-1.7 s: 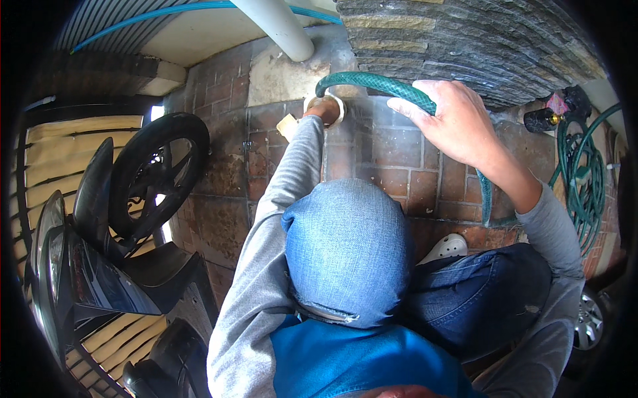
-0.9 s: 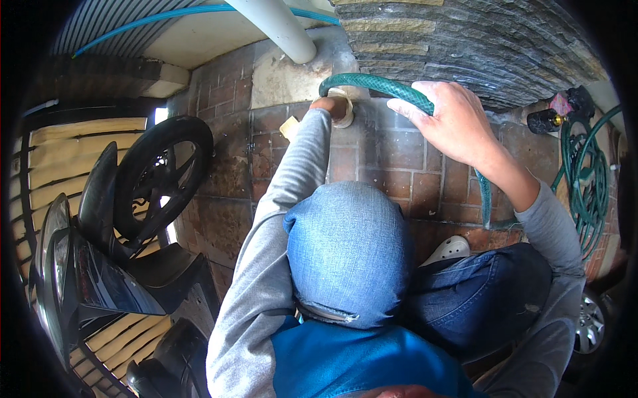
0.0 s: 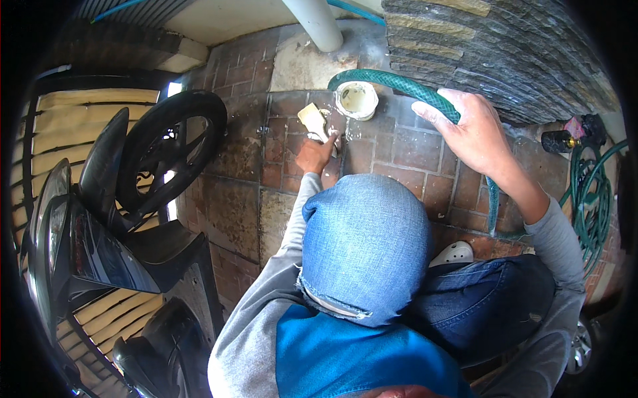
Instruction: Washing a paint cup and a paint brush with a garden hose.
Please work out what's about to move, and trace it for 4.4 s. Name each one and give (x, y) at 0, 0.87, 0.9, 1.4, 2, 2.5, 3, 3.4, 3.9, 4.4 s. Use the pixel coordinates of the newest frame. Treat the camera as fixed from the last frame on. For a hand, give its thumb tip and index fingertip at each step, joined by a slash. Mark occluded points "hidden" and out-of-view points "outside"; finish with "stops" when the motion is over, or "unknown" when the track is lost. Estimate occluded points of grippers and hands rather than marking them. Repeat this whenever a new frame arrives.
green garden hose: (409, 87) (393, 91) (392, 89) (358, 45) (364, 49) (362, 49) (367, 46) (366, 49) (367, 48) (372, 51)
paint brush with white handle: (318, 126) (309, 100) (309, 100) (319, 80) (312, 77) (321, 80) (326, 82) (323, 81) (327, 77) (330, 78)
left hand: (334, 136)/(310, 145) (310, 120)/(304, 119) (310, 119)/(304, 117) (311, 83)/(307, 82) (313, 88)/(312, 91) (316, 83)/(312, 80) (319, 91)/(314, 86) (322, 88)/(319, 87) (325, 84)/(319, 78) (335, 92)/(331, 75)
right hand: (421, 108)/(438, 114) (403, 111)/(415, 111) (402, 108)/(414, 108) (363, 58)/(382, 58) (371, 65)/(388, 71) (372, 67)/(388, 72) (371, 62)/(388, 69) (373, 66)/(389, 71) stops

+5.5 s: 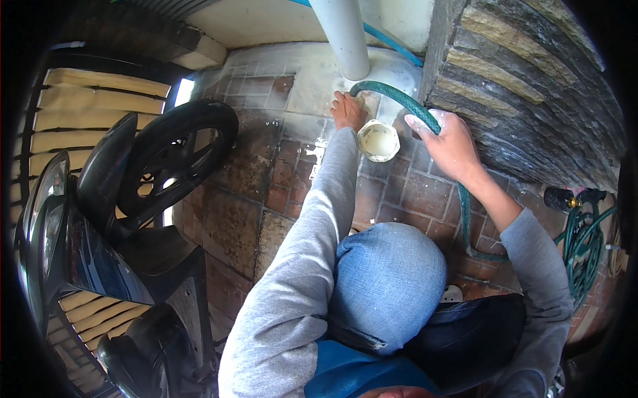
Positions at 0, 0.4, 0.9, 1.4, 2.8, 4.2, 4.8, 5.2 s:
green garden hose: (401, 98) (401, 95) (402, 93) (407, 92) (410, 93) (409, 97) (406, 90) (397, 80)
paint brush with white handle: hidden hidden (356, 85) (371, 94) (354, 96) (328, 123) (303, 120) (315, 103)
left hand: (361, 111)/(346, 96) (362, 104)/(353, 100) (361, 87)/(359, 85) (371, 83)/(369, 84) (357, 97)/(352, 94) (364, 105)/(361, 100) (374, 108)/(366, 87) (352, 85)/(339, 83)
right hand: (411, 120)/(420, 126) (413, 120)/(422, 125) (411, 115)/(424, 125) (414, 115)/(422, 119) (419, 116)/(428, 119) (417, 116)/(431, 124) (408, 109)/(418, 113) (401, 104)/(413, 113)

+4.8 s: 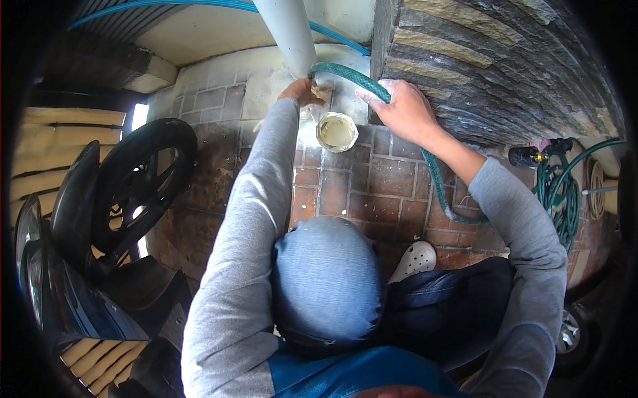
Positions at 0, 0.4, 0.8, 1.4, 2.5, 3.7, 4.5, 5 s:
green garden hose: (357, 78) (347, 69) (340, 63) (345, 64) (336, 65) (340, 61) stops
paint brush with white handle: (259, 125) (269, 107) (279, 89) (277, 98) (290, 74) (296, 61) (300, 65) (297, 79)
left hand: (327, 103)/(317, 83) (303, 83)/(290, 84) (292, 66)/(275, 73) (264, 67)/(267, 72) (280, 70)/(275, 69) (265, 57)/(273, 56) (278, 53)/(282, 52) (281, 52)/(286, 60)
right hand: (361, 95)/(372, 98) (354, 91)/(367, 98) (348, 86)/(362, 93) (357, 84)/(375, 95) (349, 89)/(364, 99) (355, 84)/(367, 98) stops

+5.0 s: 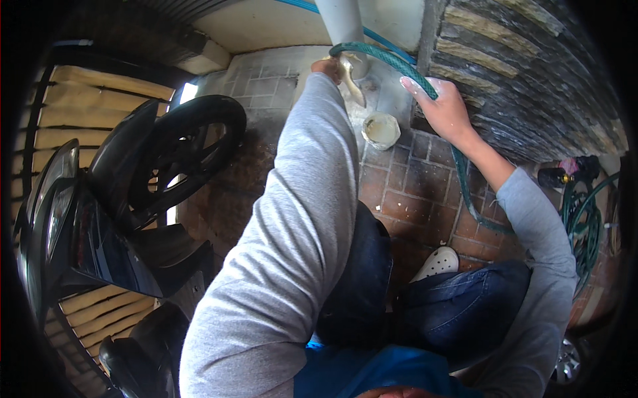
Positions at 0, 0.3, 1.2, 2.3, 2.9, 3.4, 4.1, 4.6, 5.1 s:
paint brush with white handle: (348, 78) (351, 67) (342, 66) (344, 68) (344, 74) (337, 80) (344, 71) (338, 65) (340, 65)
left hand: (334, 52)/(339, 59) (334, 54)/(339, 59) (333, 55)/(339, 56) (329, 62)/(341, 57) (342, 65)/(345, 65) (334, 57)/(340, 57) (331, 54)/(336, 58) (315, 53)/(325, 60) (319, 61)/(327, 64)

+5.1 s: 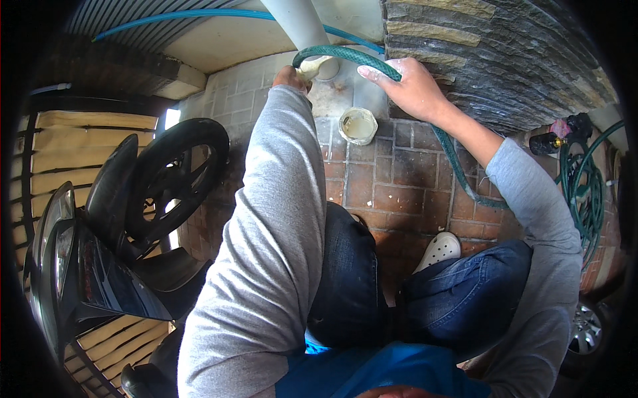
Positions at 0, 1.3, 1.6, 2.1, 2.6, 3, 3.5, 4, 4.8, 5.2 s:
paint brush with white handle: (309, 68) (300, 69) (306, 73) (307, 74) (310, 69) (310, 76) (306, 95) (309, 90) (308, 68) (310, 69)
left hand: (287, 68)/(296, 69) (296, 81)/(288, 74) (285, 70)/(290, 72) (276, 51)/(297, 53) (286, 52)/(303, 56) (295, 53)/(307, 53) (285, 52)/(301, 63) (296, 62)/(303, 66) (284, 73)/(294, 75) (289, 73)/(295, 69)
right hand: (362, 73)/(379, 84) (360, 77)/(375, 83) (362, 76)/(373, 81) (362, 73)/(378, 83) (364, 71)/(379, 83) (364, 70)/(382, 84) (364, 72)/(382, 86) (365, 70)/(383, 85) (364, 65)/(374, 72) (364, 69)/(366, 67)

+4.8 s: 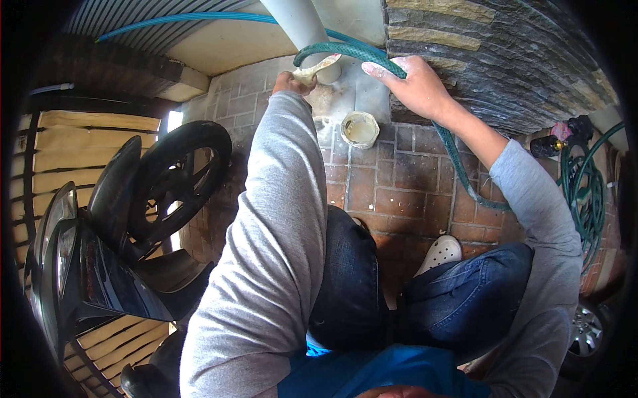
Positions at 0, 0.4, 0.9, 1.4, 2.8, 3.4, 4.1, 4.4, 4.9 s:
left hand: (287, 76)/(296, 79) (292, 77)/(298, 73) (293, 78)/(301, 81) (303, 66)/(304, 67) (309, 59)/(311, 58) (309, 60)/(309, 59) (306, 58)/(307, 55) (296, 59)/(304, 63) (282, 56)/(306, 65)
right hand: (366, 69)/(376, 76) (366, 74)/(368, 71) (363, 76)/(370, 75) (365, 68)/(381, 81) (366, 74)/(370, 68) (367, 73)/(376, 74) (366, 69)/(384, 82) stops

